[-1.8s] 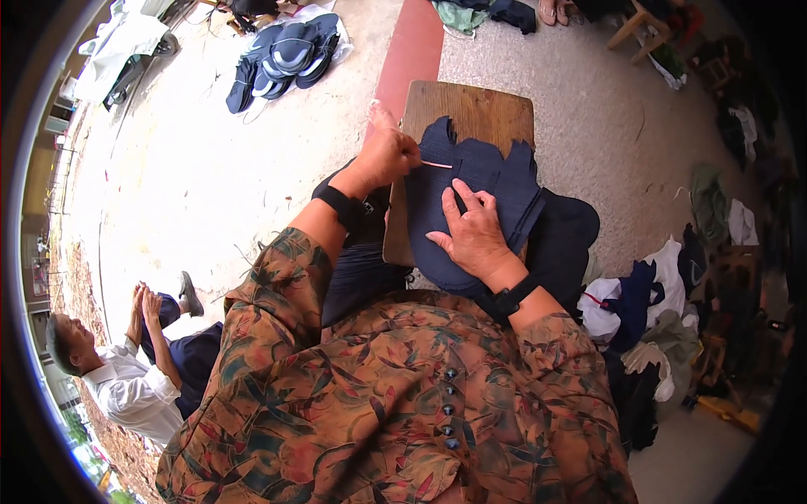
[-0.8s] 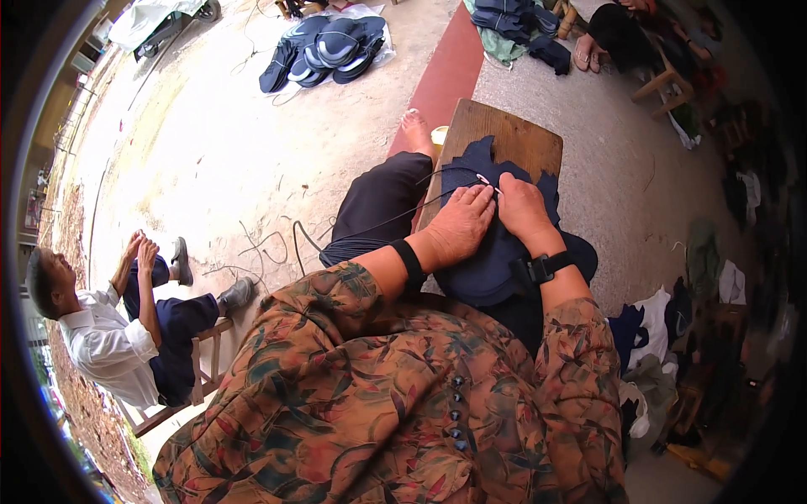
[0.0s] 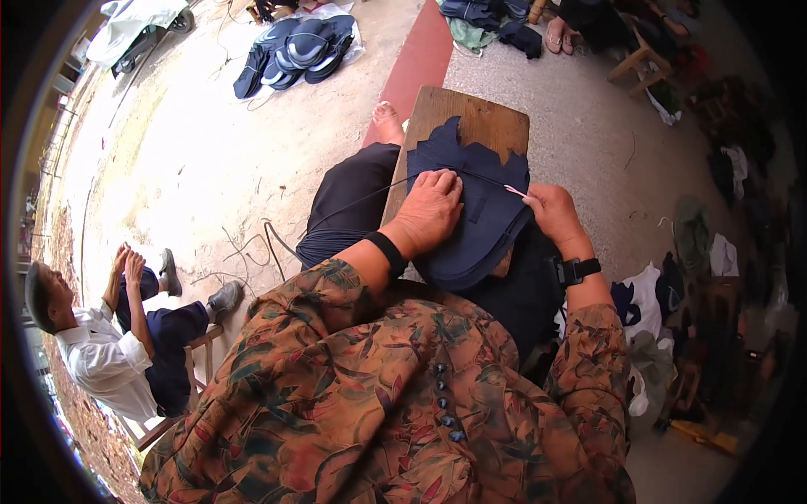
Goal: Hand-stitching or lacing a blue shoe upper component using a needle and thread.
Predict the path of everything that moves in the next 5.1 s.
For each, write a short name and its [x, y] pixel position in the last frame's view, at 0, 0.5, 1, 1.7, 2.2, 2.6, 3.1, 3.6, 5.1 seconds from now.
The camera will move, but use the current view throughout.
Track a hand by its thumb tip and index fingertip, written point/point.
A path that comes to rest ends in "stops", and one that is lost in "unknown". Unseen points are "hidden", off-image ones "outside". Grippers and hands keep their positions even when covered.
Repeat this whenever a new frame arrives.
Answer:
pink lacing needle: [517, 192] [500, 154] [614, 188] [468, 190] [471, 156] [464, 177] [486, 188] [472, 181] [534, 210]
black lacing cord: [477, 176] [393, 187] [553, 188] [439, 159] hidden hidden hidden hidden [503, 195]
left hand: [460, 206]/[463, 179] [462, 208]/[467, 180] [457, 207]/[462, 179] [471, 213]/[476, 218] [443, 148]/[447, 146] [444, 169]/[446, 171] [463, 188]/[467, 185] [453, 177]/[453, 176] [471, 221]/[479, 193]
right hand: [524, 196]/[532, 201] [507, 144]/[500, 158] [615, 184]/[610, 192] [475, 198]/[468, 177] [443, 233]/[459, 204] [436, 242]/[453, 209] [432, 242]/[446, 207] [432, 242]/[446, 208] [538, 213]/[544, 217]

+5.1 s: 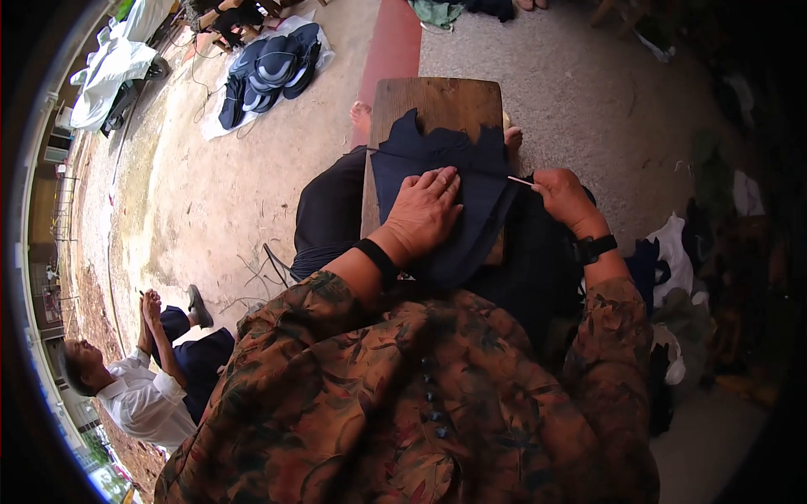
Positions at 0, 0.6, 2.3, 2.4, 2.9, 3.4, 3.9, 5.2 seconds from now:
pink lacing needle: [522, 181] [502, 150] [700, 244] [701, 240] [483, 161] [475, 156] [449, 168] [443, 172]
black lacing cord: [485, 173] [404, 157] [592, 197] [593, 197] [460, 158] [455, 158] [450, 159] hidden
left hand: [455, 209]/[457, 177] [459, 205]/[460, 174] [463, 203]/[461, 174] [462, 203]/[460, 174] [440, 204]/[438, 171] [439, 205]/[434, 172] [428, 214]/[426, 185] [430, 214]/[429, 187]
right hand: [527, 183]/[535, 186] [511, 136]/[506, 143] [702, 239]/[695, 245] [699, 230]/[692, 238] [489, 170]/[492, 167] [485, 168]/[487, 167] [462, 170]/[470, 173] [444, 177]/[451, 180]

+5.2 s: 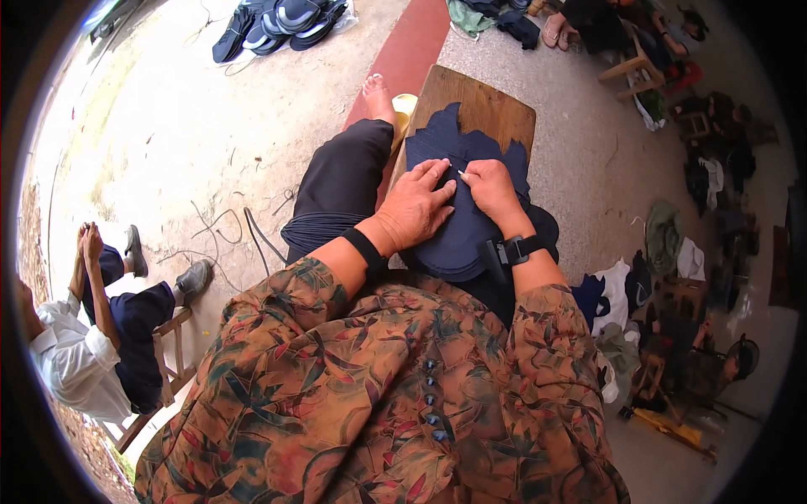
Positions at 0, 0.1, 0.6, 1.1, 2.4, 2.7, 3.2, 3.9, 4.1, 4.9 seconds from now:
pink lacing needle: [462, 174] [458, 170] [466, 168] [464, 170] [423, 114] [283, 96] [217, 112] [489, 211] [475, 212] [479, 196]
black lacing cord: hidden hidden [502, 185] [498, 185] [467, 166] [371, 143] [343, 138] [404, 176] [404, 171] [400, 164]
left hand: [446, 210]/[454, 184] [446, 209]/[453, 182] [440, 175]/[446, 164] [439, 173]/[438, 166] [423, 111]/[424, 120] [286, 93]/[287, 101] [215, 107]/[218, 110] [470, 217]/[467, 202] [456, 212]/[451, 211] [460, 197]/[460, 191]
right hand: [462, 179]/[466, 183] [458, 173]/[465, 174] [445, 207]/[456, 180] [445, 208]/[455, 178] [433, 205]/[451, 175] [439, 205]/[459, 177] [447, 201]/[497, 177] [475, 214]/[464, 216] [474, 212]/[469, 217] [438, 234]/[450, 207]

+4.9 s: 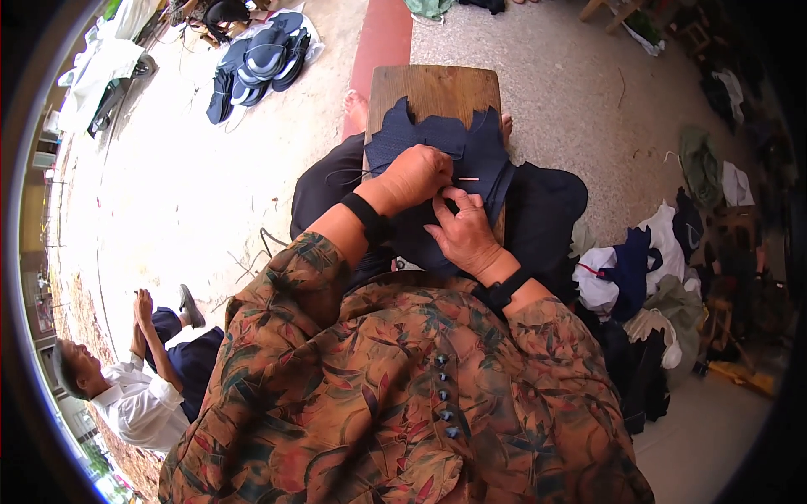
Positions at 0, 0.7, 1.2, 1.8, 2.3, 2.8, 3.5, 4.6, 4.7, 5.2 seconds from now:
pink lacing needle: [464, 179] [445, 172] [505, 182] [484, 155] [648, 186] [509, 166] [449, 183] [410, 185] [404, 188] [387, 160]
black lacing cord: [376, 171] [385, 160] [455, 175] [423, 157] [576, 188] [468, 174] [462, 156] [466, 174] [457, 174] [446, 176]
left hand: [444, 185]/[443, 179] [448, 220]/[448, 188] [440, 217]/[445, 190] [442, 213]/[448, 188] [444, 212]/[448, 186] [428, 200]/[423, 168] [422, 217]/[420, 182] [399, 188]/[395, 187] [385, 189]/[382, 189] [383, 146]/[384, 154]
right hand: [432, 228]/[435, 199] [467, 180]/[469, 177] [512, 184]/[518, 186] [487, 146]/[483, 157] [644, 184]/[638, 193] [521, 181]/[522, 188] [458, 185]/[468, 187] [430, 223]/[433, 187] stops

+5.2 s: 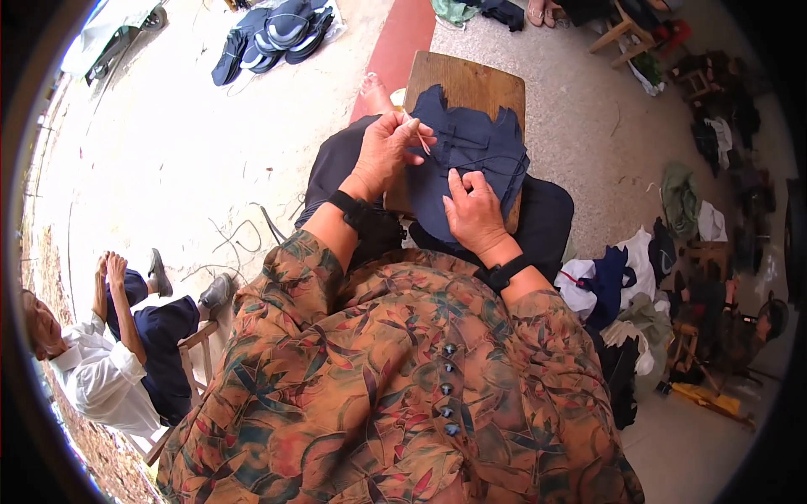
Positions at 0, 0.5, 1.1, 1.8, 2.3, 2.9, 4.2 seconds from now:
pink lacing needle: [419, 136] [393, 105] [306, 108] [514, 191] [489, 190] [485, 183] [425, 148]
black lacing cord: [473, 160] [455, 165] [384, 150] [464, 150] [470, 184] [471, 198] [459, 162]
left hand: [418, 122]/[417, 130] [394, 115]/[402, 114] [311, 116]/[314, 110] [480, 198]/[471, 181] [457, 175]/[458, 164] [457, 181]/[459, 177] [407, 147]/[405, 148]
right hand: [445, 202]/[452, 173] [445, 203]/[452, 173] [454, 197]/[481, 163] [502, 191]/[493, 199] [499, 196]/[502, 203] [497, 185]/[502, 188] [469, 204]/[486, 174]

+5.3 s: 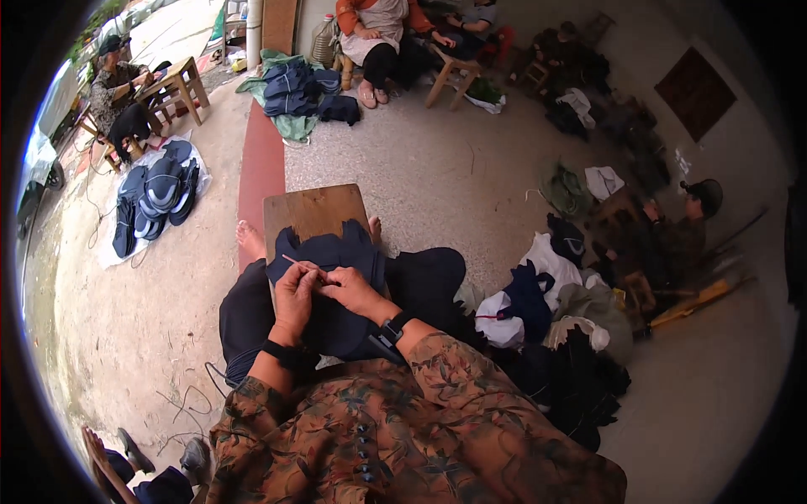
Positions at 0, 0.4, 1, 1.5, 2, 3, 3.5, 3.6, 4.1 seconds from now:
pink lacing needle: [298, 263] [272, 254] [270, 263] [286, 252] [256, 265] [375, 296] [287, 272] [267, 269] [247, 264]
black lacing cord: [327, 280] [316, 266] [325, 281] [321, 280] [317, 280] [317, 277] [306, 284] [299, 286] [299, 298]
navy blue shoe upper: [330, 287] [330, 287] [331, 287] [329, 285] [327, 284] [328, 270] [332, 274] [328, 278] [326, 283]
left hand: [313, 273]/[318, 276] [288, 261]/[291, 266] [285, 263]/[290, 269] [298, 265]/[299, 273] [281, 268]/[282, 270] [341, 306]/[339, 298] [281, 279]/[278, 276] [266, 275]/[262, 274] [252, 278]/[255, 278]
right hand: [320, 291]/[323, 287] [318, 290]/[319, 288] [340, 299]/[345, 274] [341, 304]/[345, 275] [341, 302]/[344, 276] [352, 290]/[353, 269] [348, 297]/[349, 271] [346, 299]/[349, 272] [343, 302]/[341, 273]

